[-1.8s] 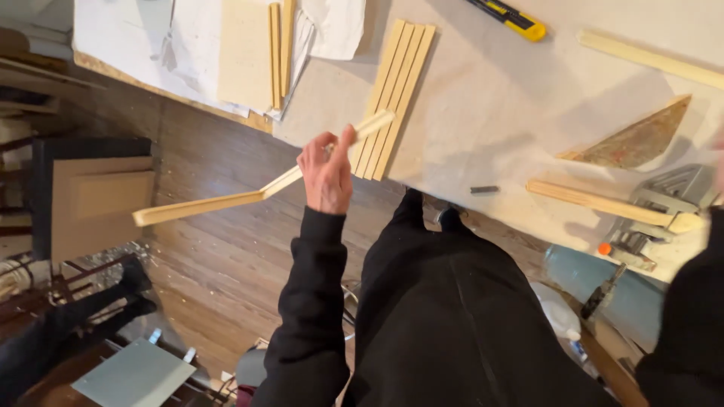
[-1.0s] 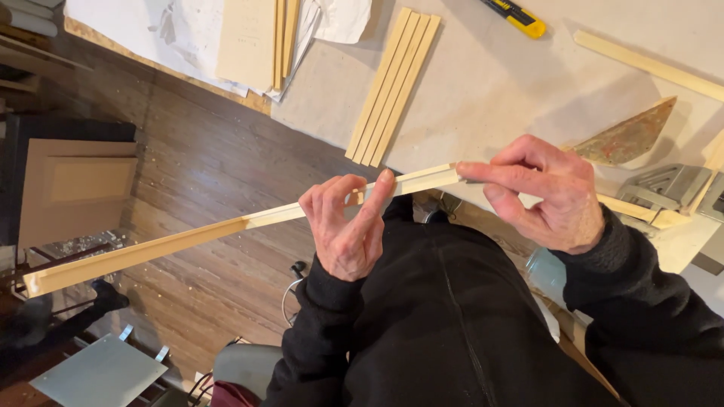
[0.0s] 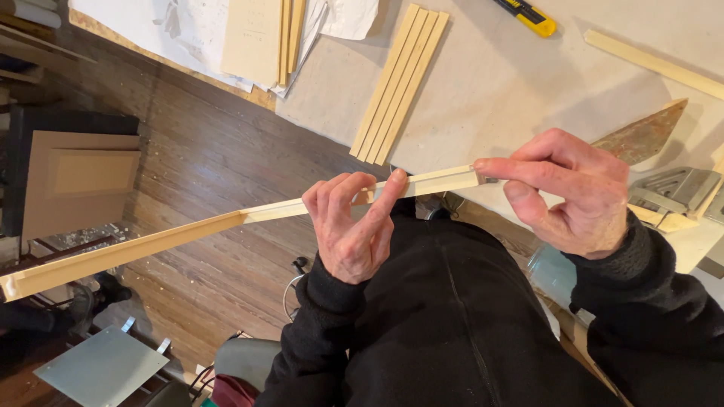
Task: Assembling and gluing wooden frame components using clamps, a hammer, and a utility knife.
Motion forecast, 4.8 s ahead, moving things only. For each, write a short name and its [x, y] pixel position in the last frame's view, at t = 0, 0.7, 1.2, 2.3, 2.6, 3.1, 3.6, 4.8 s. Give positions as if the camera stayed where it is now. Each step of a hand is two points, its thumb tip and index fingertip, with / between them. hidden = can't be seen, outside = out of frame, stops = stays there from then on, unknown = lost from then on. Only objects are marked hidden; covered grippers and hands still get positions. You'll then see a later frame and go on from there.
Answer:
L-shaped wooden frame half: [260, 213] [259, 209] [261, 210] [289, 195] [355, 205] [355, 213] [315, 226] [309, 228]
left hand: [380, 216]/[400, 176] [376, 214]/[398, 175] [379, 216]/[401, 177] [151, 206]/[138, 153] [220, 160]/[208, 99] [453, 213]/[477, 171] [397, 222]/[436, 187] [398, 226]/[436, 192]
right hand: [508, 173]/[488, 163] [524, 168]/[504, 164] [518, 186]/[499, 177] [497, 133]/[500, 78] [497, 168]/[513, 88] [459, 191]/[504, 112] [518, 197]/[508, 178] [516, 208]/[503, 192]

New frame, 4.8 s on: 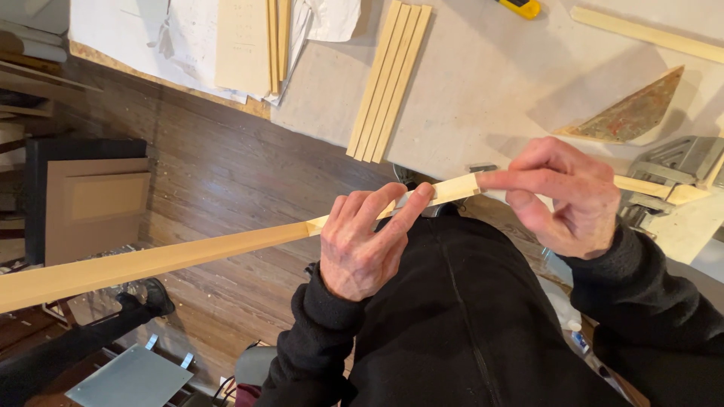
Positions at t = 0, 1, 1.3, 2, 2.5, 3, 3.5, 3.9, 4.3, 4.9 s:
L-shaped wooden frame half: [305, 230] [308, 227] [312, 225] [320, 231] [315, 233] [288, 234] [361, 222] [566, 232] [539, 172] [505, 157]
left hand: [394, 223]/[426, 185] [398, 215]/[427, 180] [400, 218]/[431, 180] [410, 229]/[447, 191] [426, 235]/[466, 207] [392, 245]/[426, 232] [467, 294]/[510, 298] [655, 164]/[705, 80] [596, 66]/[617, 29] [508, 80]/[505, 71]
right hand: [509, 194]/[496, 180] [512, 210]/[498, 188] [524, 202]/[510, 181] [548, 200]/[515, 173] [568, 242]/[536, 226] [500, 229]/[512, 201] [522, 282]/[527, 285] outside [704, 194]/outside [638, 179]/[647, 145]

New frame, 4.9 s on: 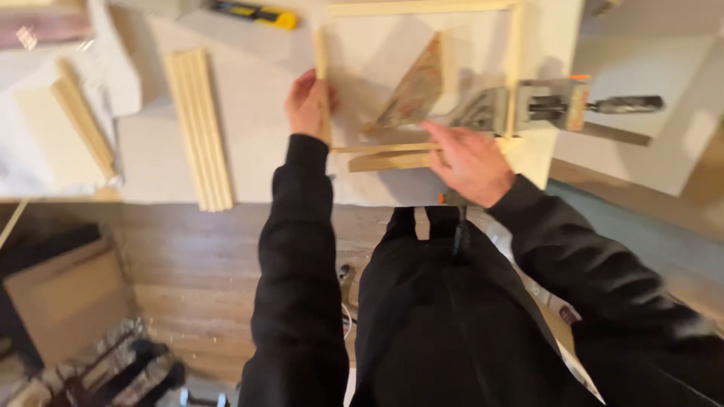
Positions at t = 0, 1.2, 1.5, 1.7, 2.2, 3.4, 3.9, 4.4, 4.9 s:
L-shaped wooden frame half: [492, 5] [492, 5] [492, 5] [492, 5] [492, 5] [492, 5] [492, 5] outside outside
rusty triangular metal plate: [415, 90] [415, 90] [415, 90] [415, 90] [415, 90] [415, 90] [424, 71] [418, 79] [483, 92]
left hand: [325, 80]/[321, 70] [314, 256]/[349, 175] [265, 250]/[282, 177] [296, 275]/[310, 212] [365, 294]/[377, 290] [294, 277]/[347, 235] [392, 104]/[391, 79] [398, 86]/[405, 61] [463, 95]/[474, 67]
right hand: [437, 153]/[431, 120] [368, 342]/[371, 236] [351, 393]/[338, 285] [351, 350]/[337, 256] [451, 334]/[372, 266] [442, 314]/[426, 344] [596, 176]/[572, 192] [515, 63]/[533, 20] [522, 61]/[539, 16]

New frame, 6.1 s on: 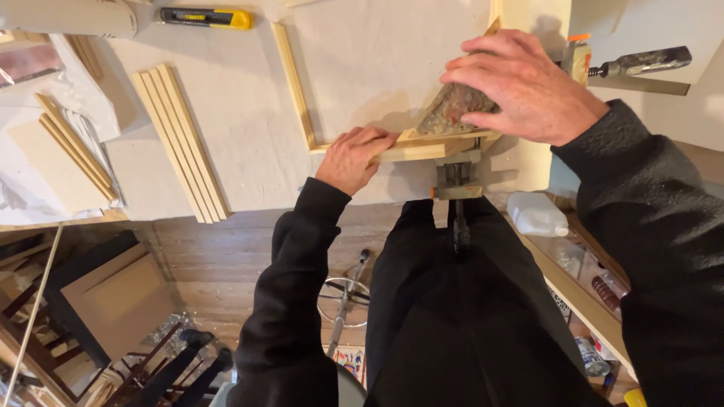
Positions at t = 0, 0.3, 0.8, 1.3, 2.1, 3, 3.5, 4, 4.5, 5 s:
L-shaped wooden frame half: [322, 148] [321, 148] [331, 152] [342, 145] stops
L-shaped wooden frame half: [496, 9] [496, 9] [496, 9] [496, 9] [496, 9] [496, 9] [496, 9] [496, 9] outside outside
rusty triangular metal plate: [455, 104] [452, 108] [457, 109] [465, 91] [470, 87] [471, 83] stops
gray metal corner clamp with screw handles: [462, 164] [462, 164] [462, 164] [462, 164] [464, 155] [465, 154] [462, 152] [510, 90] stops
wooden spacer strip with mitered end: [416, 150] [414, 148] [426, 152] [458, 142] [468, 136] [471, 136] [466, 135] [393, 152] stops
left hand: [373, 161]/[396, 135] [374, 162]/[395, 134] [387, 169]/[399, 155] [435, 158]/[458, 142] [447, 156]/[457, 143] [450, 157]/[457, 142] [447, 156]/[456, 142] [459, 160]/[467, 138] [479, 159]/[500, 110] [480, 158]/[498, 114]
right hand: [463, 122]/[447, 77] [461, 126]/[444, 86] [464, 127]/[460, 90] [470, 124]/[469, 90] [473, 232]/[451, 226] [474, 231]/[448, 229] [473, 234]/[448, 229] [540, 164]/[524, 157] outside outside

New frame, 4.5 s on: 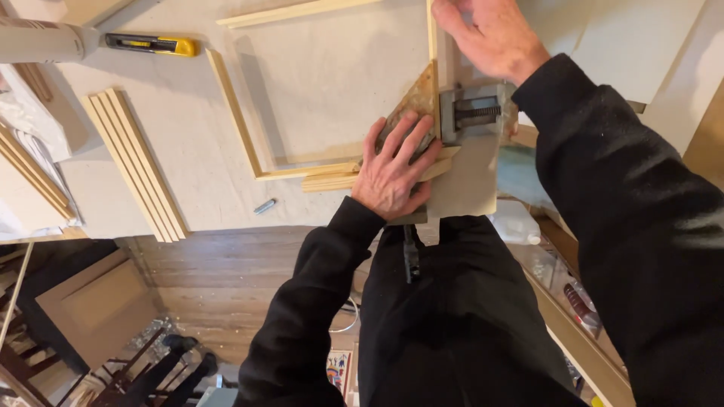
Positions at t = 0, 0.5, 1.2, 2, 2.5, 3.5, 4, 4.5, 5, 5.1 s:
L-shaped wooden frame half: [432, 17] [406, 5] [392, 7] stops
rusty triangular metal plate: [415, 107] [413, 109] [404, 111] [403, 110] [403, 109] [404, 105] [407, 101] [410, 93] [417, 103] [404, 134]
gray metal corner clamp with screw handles: [450, 122] [450, 122] [438, 128] [436, 127] [437, 123] [438, 122] [435, 122] [405, 172] [445, 125] [445, 125]
wooden spacer strip with mitered end: [339, 182] [339, 182] [339, 182] [339, 182] [339, 182] [339, 182] [339, 182] [339, 182] [417, 165] [386, 174]
left hand: [422, 187]/[438, 141] [424, 186]/[437, 145] [418, 185]/[430, 149] [420, 188]/[430, 150] [421, 188]/[430, 150] [419, 184]/[432, 146] [415, 176]/[426, 140] [414, 171]/[428, 138] [404, 171]/[427, 138] [370, 165]/[390, 131]
right hand: [437, 5]/[442, 5] [441, 27]/outside [544, 117]/[543, 93] [577, 97]/[565, 85] [573, 113]/[568, 79] [541, 103]/[561, 103] [485, 214]/[485, 215] [400, 247]/[405, 252] [375, 200]/[434, 173] [375, 203]/[431, 173]

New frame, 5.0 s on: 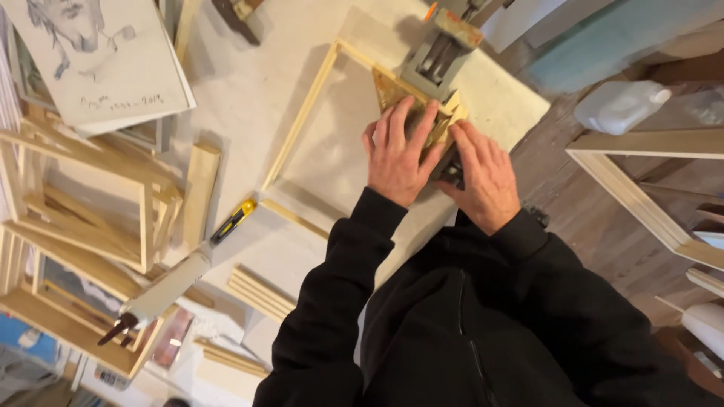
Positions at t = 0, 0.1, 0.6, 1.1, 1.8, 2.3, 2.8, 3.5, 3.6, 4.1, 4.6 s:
L-shaped wooden frame half: [317, 230] [317, 230] [323, 233] [326, 229] [320, 229] [321, 228] [326, 229] [374, 232] stops
rusty triangular metal plate: [396, 95] [408, 122] [408, 122] [408, 122] [408, 122] [408, 122] [408, 122] [400, 106] stops
wooden spacer strip with mitered end: [443, 133] [428, 159] [419, 167] [428, 170] [432, 173] [428, 177] [424, 178] [418, 178] [422, 167] [414, 186] [414, 186]
left hand: [436, 147]/[425, 107] [408, 167]/[398, 131] [388, 208]/[393, 193] [389, 204]/[393, 192] [386, 205]/[390, 192] [386, 206]/[390, 193] [386, 203]/[387, 187] [429, 168]/[443, 122] stops
right hand: [439, 188]/[456, 124] [441, 190]/[455, 127] [442, 189]/[453, 134] [444, 190]/[450, 140] [449, 137]/[470, 116] [447, 127]/[463, 120] [449, 125]/[461, 118] [455, 114]/[458, 117] [462, 112]/[459, 114] [470, 126]/[472, 111] [451, 113]/[463, 87]

